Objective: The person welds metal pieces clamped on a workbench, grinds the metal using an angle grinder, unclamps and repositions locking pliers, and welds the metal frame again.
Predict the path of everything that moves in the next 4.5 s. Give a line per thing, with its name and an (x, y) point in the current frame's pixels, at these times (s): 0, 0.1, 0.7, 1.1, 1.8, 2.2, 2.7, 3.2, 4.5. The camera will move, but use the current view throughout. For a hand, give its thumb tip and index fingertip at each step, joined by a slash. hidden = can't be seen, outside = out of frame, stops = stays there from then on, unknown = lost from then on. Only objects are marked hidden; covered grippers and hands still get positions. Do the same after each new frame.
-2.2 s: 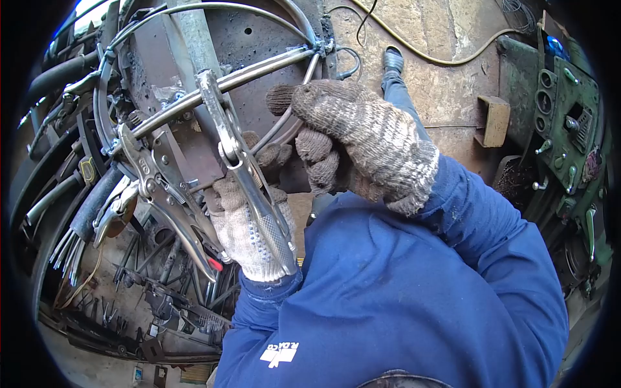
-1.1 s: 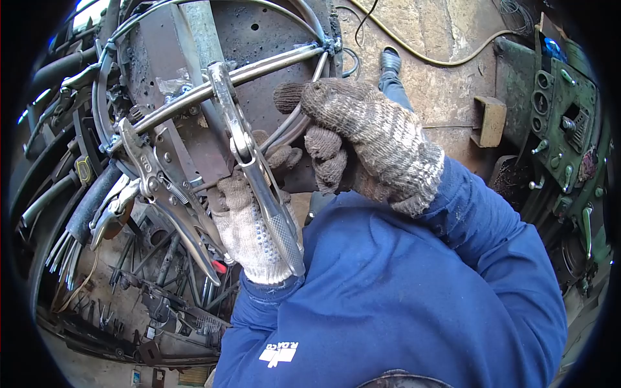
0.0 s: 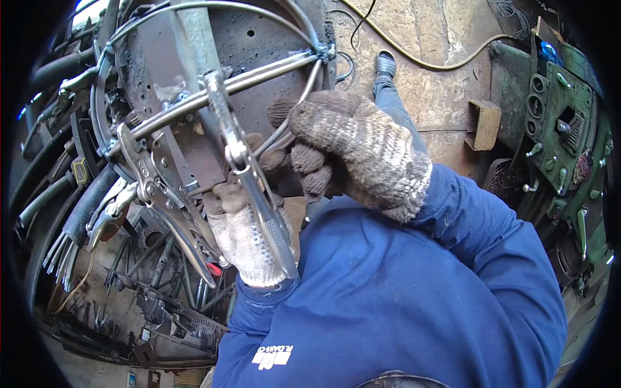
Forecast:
curved steel rod: (272, 141) (269, 140) (261, 144) (257, 143) (271, 139) (278, 134) (275, 135) (276, 135) (255, 157)
left hand: (216, 188)/(226, 156) (217, 185)/(227, 152) (210, 193)/(221, 152) (194, 201)/(224, 151) (213, 194)/(226, 173) (225, 190)/(227, 172) (220, 195)/(220, 174) (205, 200)/(222, 170) (227, 181)/(233, 166)
right hand: (299, 115)/(282, 117) (298, 117)/(279, 114) (321, 152)/(293, 133) (329, 185)/(310, 184) (308, 161)/(295, 167) (308, 177)/(283, 156) (317, 97)/(286, 105) (313, 95)/(287, 104) (325, 89)/(306, 106)

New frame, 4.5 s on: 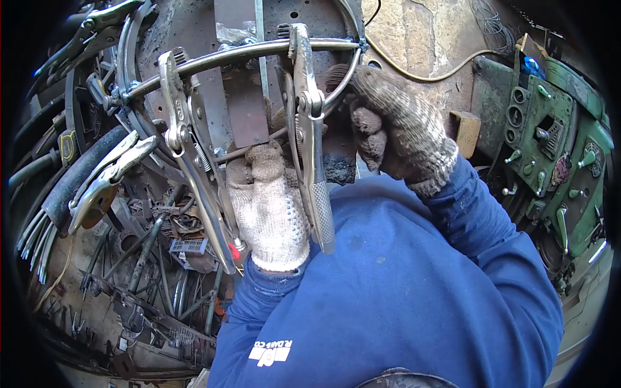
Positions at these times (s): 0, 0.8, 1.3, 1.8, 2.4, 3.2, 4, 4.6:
curved steel rod: (285, 131) (282, 133) (296, 116) (300, 116) (284, 128) hidden hidden (306, 107)
left hand: (252, 154)/(255, 142) (240, 161)/(237, 146) (219, 160)/(247, 139) (258, 142)/(261, 115) (244, 162)/(241, 140) (264, 139)/(281, 133) (262, 145)/(272, 135) (254, 144)/(267, 123)
right hand: (363, 74)/(340, 88) (349, 76)/(325, 80) (441, 44)/(412, 49) outside outside unknown

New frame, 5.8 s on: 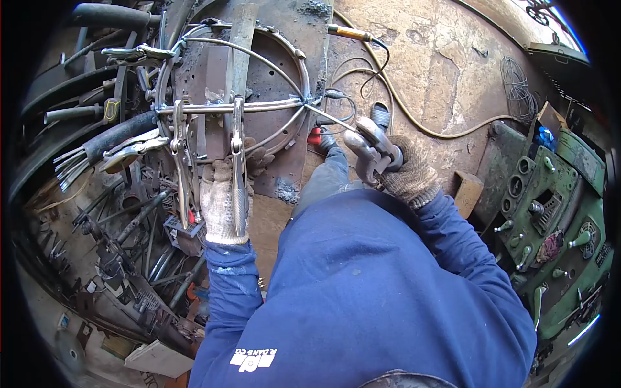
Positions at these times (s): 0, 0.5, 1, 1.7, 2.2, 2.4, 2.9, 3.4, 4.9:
welding electrode holder: (375, 150) (373, 151) (373, 150) (373, 149) (373, 148) (373, 148) (380, 144) (371, 147) (414, 122)
left hand: (224, 158)/(235, 141) (217, 158)/(230, 145) (214, 169)/(225, 163) (225, 157)/(238, 141) (217, 163)/(226, 156) (223, 167)/(228, 158) (216, 161)/(231, 151) (218, 156)/(241, 139) (217, 158)/(231, 151)
right hand: (374, 172)/(379, 148) (372, 172)/(378, 148) (367, 178)/(364, 151) (370, 173)/(377, 149) (366, 174)/(368, 145) (366, 169)/(366, 139) (372, 170)/(378, 143) (369, 174)/(376, 147) (400, 145)/(407, 123)

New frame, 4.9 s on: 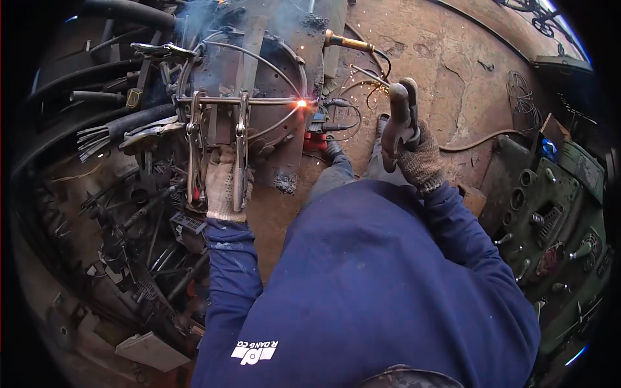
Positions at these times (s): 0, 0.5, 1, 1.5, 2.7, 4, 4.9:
welding electrode holder: (401, 122) (428, 106) (434, 132) (446, 167) (433, 166) hidden hidden
left hand: (224, 144)/(237, 141) (227, 144)/(240, 138) (232, 139)/(246, 138) (239, 132)/(254, 123) (239, 130)/(263, 125) (228, 148)/(233, 140) (227, 148)/(230, 136)
right hand: (389, 144)/(397, 125) (417, 130)/(422, 115) (413, 154)/(418, 147) (423, 180)/(424, 179) (412, 182)/(415, 178) unknown

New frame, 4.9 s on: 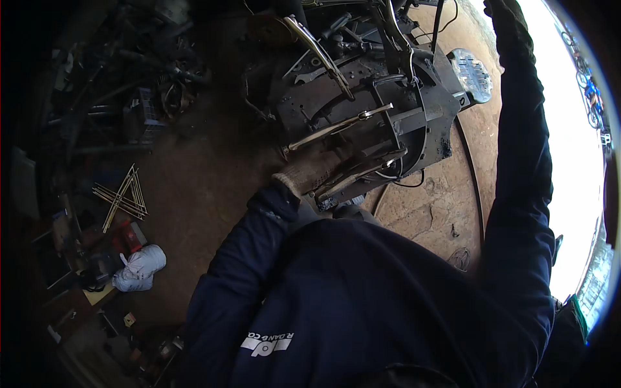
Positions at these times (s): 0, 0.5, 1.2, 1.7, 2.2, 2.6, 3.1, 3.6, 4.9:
curved steel rod: hidden (334, 124) (338, 127) (340, 128) (341, 127) (340, 126) (338, 129) (339, 128) (356, 151)
left hand: (351, 151)/(353, 143) (272, 148)/(282, 149) (316, 115)/(327, 107) (324, 117)/(330, 111) (316, 118)/(330, 109) (317, 115)/(329, 109) (327, 116)/(331, 116) (323, 120)/(330, 117) (333, 127)/(331, 121)
right hand: outside (404, 253)/(405, 256) (319, 259)/(325, 261) (309, 261)/(312, 263) (304, 262)/(305, 264) (303, 263)/(305, 265) (303, 258)/(307, 260) (347, 237)/(349, 237) (379, 182)/(388, 175)

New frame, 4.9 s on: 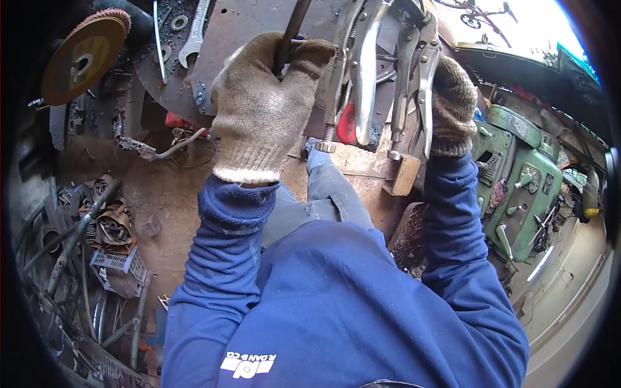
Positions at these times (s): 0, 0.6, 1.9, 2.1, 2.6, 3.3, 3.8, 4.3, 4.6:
curved steel rod: (385, 57) hidden (366, 54) (373, 56) (360, 53) stops
left hand: (328, 51)/(298, 50) (334, 50)/(295, 56) (302, 65)/(273, 41) (317, 52)/(281, 40) (305, 40)/(278, 44) (292, 59)/(269, 40) (295, 28)/(275, 31) (285, 47)/(276, 36) (292, 41)/(276, 35)
right hand: (418, 70)/(418, 56) (418, 69)/(416, 53) (393, 162)/(398, 155) (382, 192)/(380, 194) (383, 184)/(382, 182) (383, 191)/(380, 190) (379, 187)/(376, 186) stops

